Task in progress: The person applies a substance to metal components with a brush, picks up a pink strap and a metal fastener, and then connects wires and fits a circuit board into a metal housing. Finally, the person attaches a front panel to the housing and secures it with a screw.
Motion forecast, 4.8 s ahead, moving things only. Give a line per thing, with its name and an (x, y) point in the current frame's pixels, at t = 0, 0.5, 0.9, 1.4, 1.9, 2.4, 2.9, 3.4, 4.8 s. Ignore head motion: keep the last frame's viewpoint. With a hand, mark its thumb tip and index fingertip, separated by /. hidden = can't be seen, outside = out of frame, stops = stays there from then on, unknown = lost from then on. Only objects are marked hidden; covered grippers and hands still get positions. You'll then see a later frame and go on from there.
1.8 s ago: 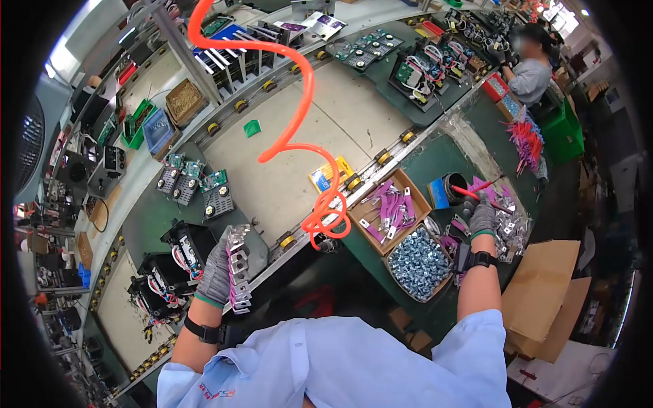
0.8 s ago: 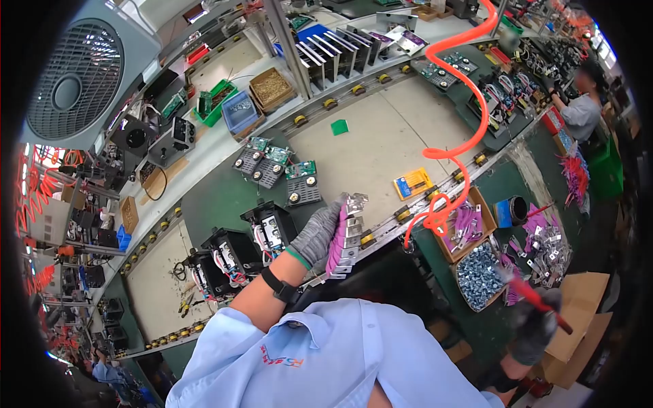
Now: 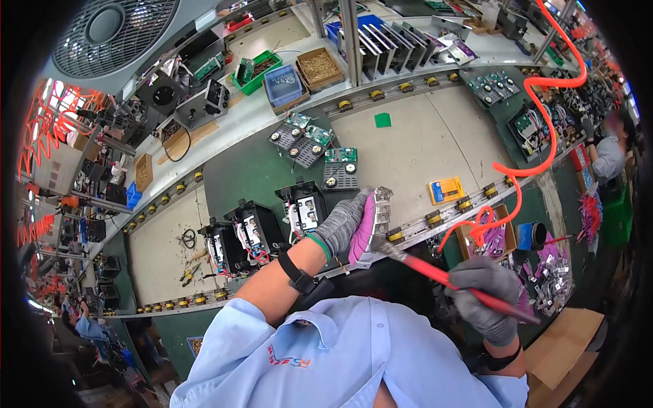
red-handled brush: (454, 283) (474, 305) (481, 295) (472, 321) (469, 316) (465, 303) (479, 284) (469, 287) (465, 318)
bunch of pink-sleeved metal straps: (371, 226) (375, 233) (379, 238) (380, 228) (376, 228) (380, 221) (377, 217) (375, 215) (368, 220)
left hand: (368, 190)/(374, 204) (377, 194)/(383, 208) (382, 199)/(387, 214) (383, 191)/(389, 204) (373, 192)/(379, 206) (376, 185)/(382, 200) (375, 185)/(383, 203) (368, 185)/(378, 203) (377, 189)/(390, 210)
right hand: (455, 289)/(456, 276) (459, 307)/(458, 296) (468, 295)/(469, 285) (455, 316)/(456, 309) (458, 318)/(459, 316) (452, 311)/(451, 305) (466, 299)/(467, 286) (459, 305)/(458, 298) (461, 329)/(464, 318)

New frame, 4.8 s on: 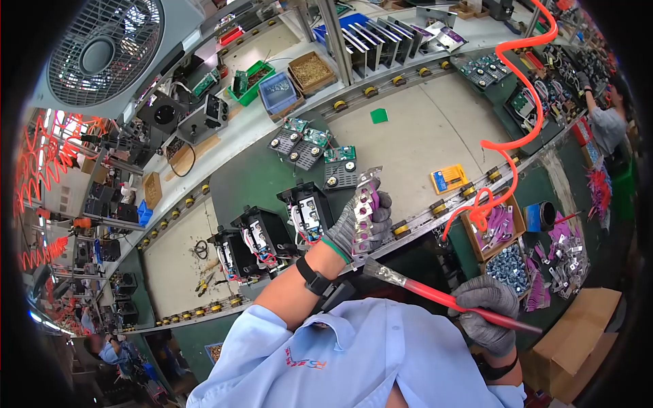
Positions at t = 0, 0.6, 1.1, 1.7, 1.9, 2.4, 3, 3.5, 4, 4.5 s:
red-handled brush: (451, 301) (459, 297) (436, 296) (490, 316) (566, 322) (577, 243) (559, 231) (563, 215) stops
bunch of pink-sleeved metal straps: (364, 213) (382, 208) (380, 190) (360, 191) (352, 202) (354, 223) (349, 218) (356, 212) (438, 237) (488, 254)
left hand: (370, 182)/(384, 201) (381, 185)/(391, 202) (391, 183)/(397, 197) (372, 178)/(380, 187) (361, 184)/(371, 196) (364, 197)/(375, 211) (354, 196)/(366, 208) (354, 189)/(368, 200) (444, 208)/(453, 207) (500, 252)/(497, 258)
right hand: (461, 316)/(463, 303) (465, 308)/(465, 304) (435, 325)/(438, 303) (483, 347)/(494, 343) (560, 322)/(575, 309) (569, 242)/(571, 236) (554, 235)/(556, 226) (446, 278)/(449, 255) (415, 275)/(441, 238) (501, 271)/(493, 269)

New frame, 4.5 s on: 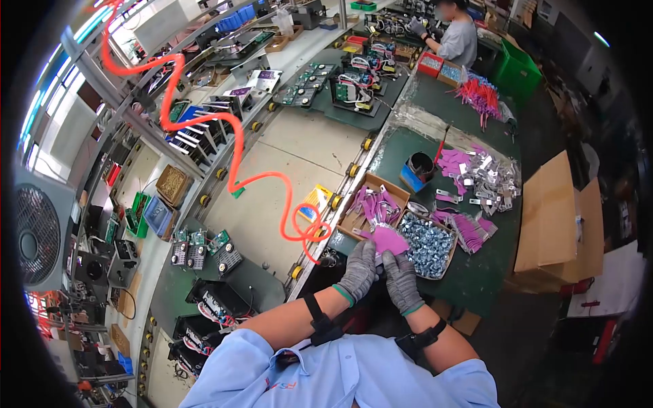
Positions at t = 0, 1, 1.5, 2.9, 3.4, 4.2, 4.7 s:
bunch of pink-sleeved metal straps: (386, 241) (463, 228) (463, 228) hidden hidden hidden hidden
left hand: (372, 239)/(378, 245) (343, 274)/(346, 277) (268, 341)/(272, 340) (192, 377)/(198, 380) (188, 384)/(178, 382) (237, 331)/(227, 327) (241, 327)/(237, 323)
right hand: (385, 253)/(380, 255) (432, 275)/(431, 273) (324, 301)/(319, 294) (246, 321)/(229, 300) (251, 325)/(240, 324) (250, 321)/(255, 314) (255, 314)/(246, 307)

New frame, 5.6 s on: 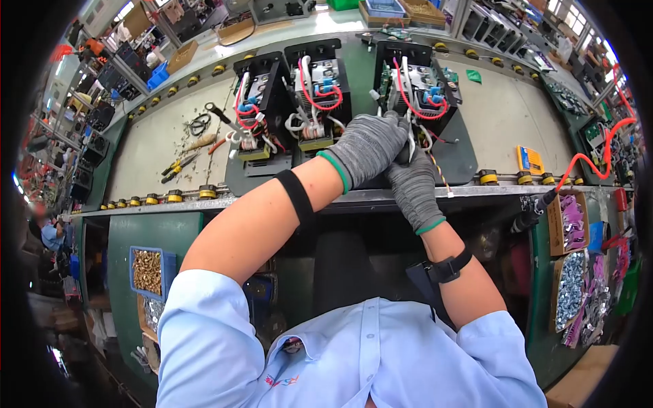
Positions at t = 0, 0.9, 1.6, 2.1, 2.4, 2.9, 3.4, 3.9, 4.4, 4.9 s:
black wired chassis assembly: (416, 97) (418, 91) (409, 74) (406, 72) (412, 95) (416, 94) (416, 94) (424, 90) (428, 94) (424, 90)
left hand: (388, 144)/(394, 128) (400, 131)/(389, 125) (415, 72)/(393, 76) (403, 60)/(387, 66) (416, 130)/(399, 126) (407, 156)/(403, 121) (408, 154)/(410, 123) (387, 165)/(380, 136) (385, 174)/(374, 158) (428, 154)/(420, 125)
right hand: (384, 161)/(395, 147) (406, 171)/(406, 184) (402, 208)/(406, 194) (351, 220)/(359, 201) (418, 245)/(423, 229) (423, 167)/(429, 158) (399, 172)/(408, 160) (419, 171)/(425, 165) (412, 167)/(419, 164) (414, 159)/(422, 146)

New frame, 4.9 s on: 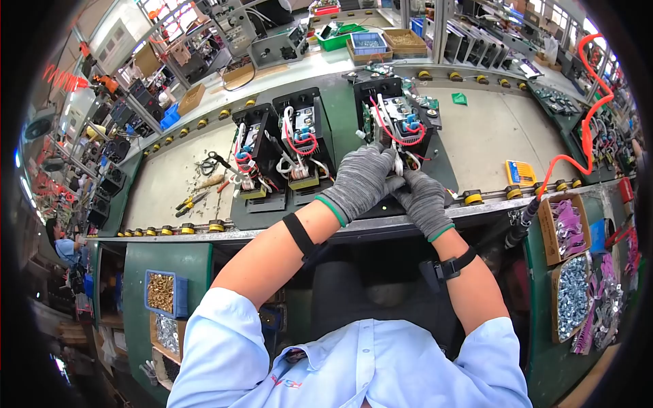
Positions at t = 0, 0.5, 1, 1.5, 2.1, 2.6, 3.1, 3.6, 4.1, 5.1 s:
black wired chassis assembly: (303, 136) (303, 136) (303, 136) (297, 131) (293, 135) (288, 135) (298, 131) (297, 132) (306, 136) (319, 138)
left hand: (399, 183)/(390, 158) (394, 183)/(386, 168) (270, 203)/(259, 182) (281, 133)/(278, 133) (309, 233)/(298, 200) (295, 203)/(279, 175) (302, 187)/(291, 162) (309, 182)/(296, 167) (309, 171)/(304, 166) (309, 176)/(300, 173)
right hand: (393, 189)/(400, 176) (404, 191)/(406, 176) (332, 192)/(341, 180) (328, 177)/(337, 179) (302, 174)/(301, 166) (291, 159)/(293, 153) (295, 172)/(307, 152) (292, 156)/(310, 151) (327, 153)/(342, 153) (340, 193)/(344, 180)

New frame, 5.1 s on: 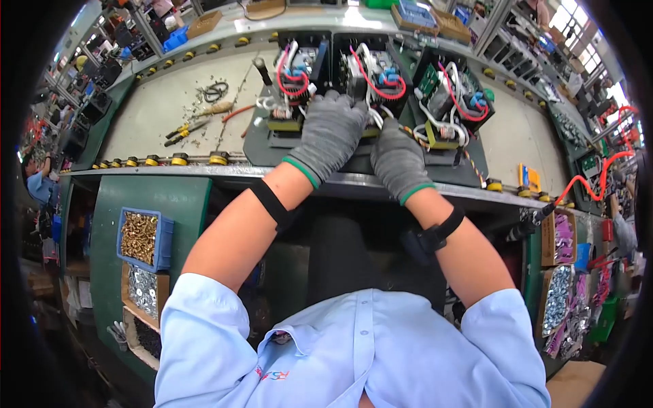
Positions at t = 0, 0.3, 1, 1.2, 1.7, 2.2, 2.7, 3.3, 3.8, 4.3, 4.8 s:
black wired chassis assembly: (372, 84) (371, 78) (361, 80) (359, 79) (365, 73) (371, 78) (370, 77) (375, 69) stops
left hand: (365, 118)/(355, 113) (365, 119)/(356, 112) (351, 121)/(357, 115) (357, 123)/(353, 116) (352, 119)/(352, 108) (357, 118)/(353, 110) (364, 117)/(357, 110) (269, 60)/(260, 58) (275, 88)/(278, 94) (266, 93)/(267, 99) (263, 104)/(267, 101)
right hand: (377, 147)/(384, 134) (378, 143)/(389, 132) (351, 118)/(351, 111) (363, 119)/(358, 125) (352, 147)/(364, 149) (360, 141)/(376, 138) (374, 150)/(388, 146) (406, 193)/(411, 184) (355, 175)/(362, 162) (295, 97)/(292, 85) (280, 77)/(280, 60)

